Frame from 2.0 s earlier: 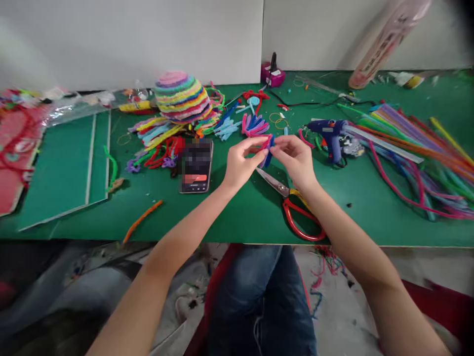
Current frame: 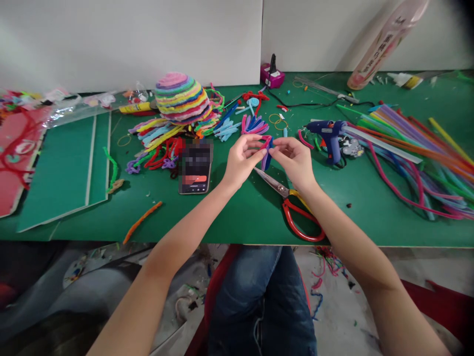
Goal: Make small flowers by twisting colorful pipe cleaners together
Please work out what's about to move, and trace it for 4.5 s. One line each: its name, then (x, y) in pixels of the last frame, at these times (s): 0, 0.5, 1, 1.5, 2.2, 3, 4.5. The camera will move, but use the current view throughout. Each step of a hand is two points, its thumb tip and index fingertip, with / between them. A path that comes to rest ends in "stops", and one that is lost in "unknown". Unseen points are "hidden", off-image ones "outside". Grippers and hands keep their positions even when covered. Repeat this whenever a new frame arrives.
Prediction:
pink, purple and blue pipe cleaner flower: (267, 150) (266, 150) (264, 149) (264, 144) (266, 142) (265, 146) (262, 133)
left hand: (267, 151)/(263, 139) (264, 150)/(260, 140) (264, 148)/(259, 141) (265, 156)/(266, 156) (265, 143)/(260, 138) (254, 133)/(262, 142) (270, 149)/(267, 148)
right hand: (268, 150)/(272, 145) (276, 139)/(275, 143) (285, 133)/(284, 135) (274, 153)/(272, 141) (274, 148)/(279, 132) (280, 143)/(279, 144) (272, 148)/(272, 153)

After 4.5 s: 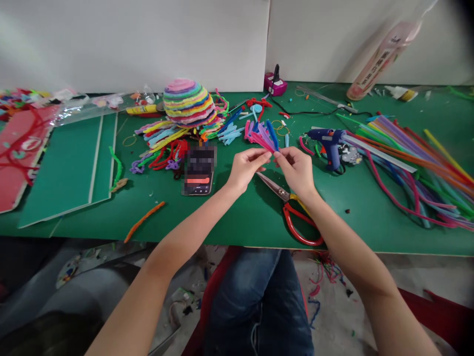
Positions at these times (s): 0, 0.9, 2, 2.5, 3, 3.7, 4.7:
pink, purple and blue pipe cleaner flower: (266, 138) (271, 149) (263, 147) (253, 138) (248, 134) (254, 136) (252, 133)
blue hot glue gun: (329, 141) (329, 141) (329, 141) (329, 141) (340, 128) (313, 149) (311, 150)
left hand: (273, 154)/(270, 153) (274, 158)/(269, 155) (268, 154)/(265, 151) (257, 142)/(251, 141) (253, 141)/(246, 139) (259, 144)/(254, 142) (257, 141)/(253, 140)
right hand: (275, 153)/(274, 158) (272, 156)/(275, 158) (284, 146)/(285, 152) (333, 154)/(351, 160) (328, 135)/(326, 139) (292, 156)/(300, 158) (298, 160)/(304, 160)

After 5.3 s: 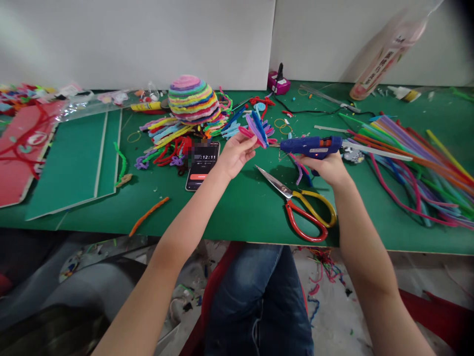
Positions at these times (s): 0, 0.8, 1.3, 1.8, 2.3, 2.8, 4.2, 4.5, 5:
pink, purple and blue pipe cleaner flower: (256, 130) (254, 129) (257, 131) (259, 134) (262, 136) (263, 138) (268, 151) stops
blue hot glue gun: (313, 147) (335, 138) stops
short dark blue pipe cleaner: (307, 176) (307, 176) (307, 176) (308, 171) (297, 159) (280, 142) (276, 150) stops
left hand: (259, 137)/(253, 135) (258, 135)/(252, 133) (261, 139)/(256, 136) (262, 141)/(257, 139) (266, 144)/(264, 140) (269, 146)/(267, 140) (278, 153)/(272, 148) (279, 155)/(272, 155) (277, 156)/(268, 157)
right hand: (295, 158)/(300, 155) (323, 144)/(334, 144) (331, 166)/(343, 169) (314, 181)/(313, 176) (357, 169)/(352, 164) (286, 150)/(290, 149) (277, 158)/(282, 157) stops

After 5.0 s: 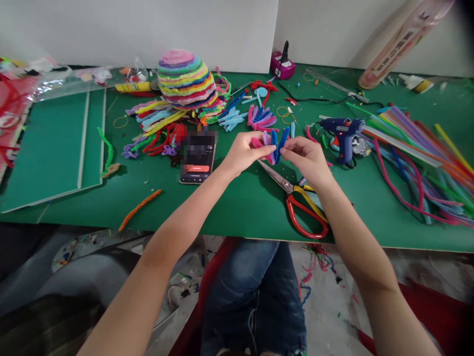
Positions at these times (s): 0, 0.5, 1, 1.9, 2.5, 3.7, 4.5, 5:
right hand: (278, 151)/(283, 150) (277, 152)/(282, 151) (276, 153)/(281, 151) (282, 142)/(283, 144) (277, 148)/(282, 149) stops

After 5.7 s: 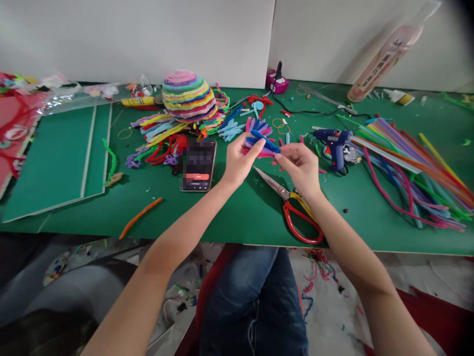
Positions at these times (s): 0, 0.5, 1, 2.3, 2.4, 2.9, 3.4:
pink, purple and blue pipe cleaner flower: (261, 144) (265, 149) (267, 154) (269, 155) (269, 154) (268, 147) (258, 133)
short dark blue pipe cleaner: (267, 140) (268, 144) (269, 150) (271, 151) (271, 149) (270, 142) (260, 127)
left hand: (266, 138)/(262, 144) (265, 137)/(264, 137) (269, 146)/(267, 149) (270, 147)/(268, 147) (264, 141)/(266, 140) (274, 145)/(266, 143) (259, 136)/(252, 138)
right hand: (274, 155)/(281, 151) (278, 153)/(282, 150) (277, 156)/(278, 152) (277, 154)/(279, 153) (281, 153)/(281, 152) (282, 151)/(282, 148) (301, 136)/(304, 147)

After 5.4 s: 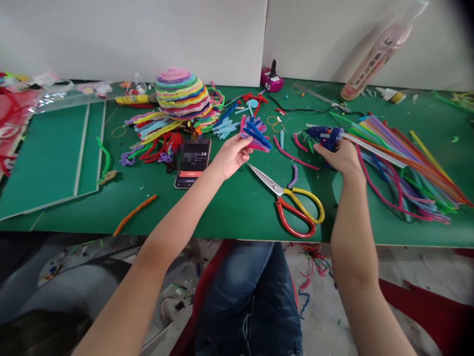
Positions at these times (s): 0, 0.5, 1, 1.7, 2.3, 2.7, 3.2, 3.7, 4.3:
pink, purple and blue pipe cleaner flower: (256, 136) (253, 132) (252, 133) (253, 132) (250, 129) (247, 127) (243, 123) (244, 123) (253, 136)
blue hot glue gun: (327, 137) (332, 129) (311, 141) (309, 142) (309, 143) (308, 143) (331, 128) (324, 136) (323, 137)
short dark blue pipe cleaner: (258, 132) (255, 127) (255, 128) (256, 128) (252, 124) (250, 123) (247, 117) (246, 118) (260, 135)
short lavender pipe cleaner: (295, 176) (295, 176) (295, 176) (295, 176) (295, 176) (295, 176) (295, 176) (295, 176) (291, 165)
left hand: (254, 137)/(250, 139) (251, 132)/(245, 136) (254, 132)/(249, 136) (252, 131)/(248, 136) (249, 127)/(242, 132) (247, 126)/(241, 131) (245, 123)/(237, 127) (246, 125)/(238, 128) (254, 137)/(247, 139)
right hand: (315, 147)/(327, 150) (308, 138)/(314, 138) (292, 150)/(299, 151) (291, 151)/(298, 152) (292, 152)/(301, 154) (290, 152)/(297, 153) (310, 136)/(316, 136) (314, 145)/(331, 145) (287, 167)/(290, 169)

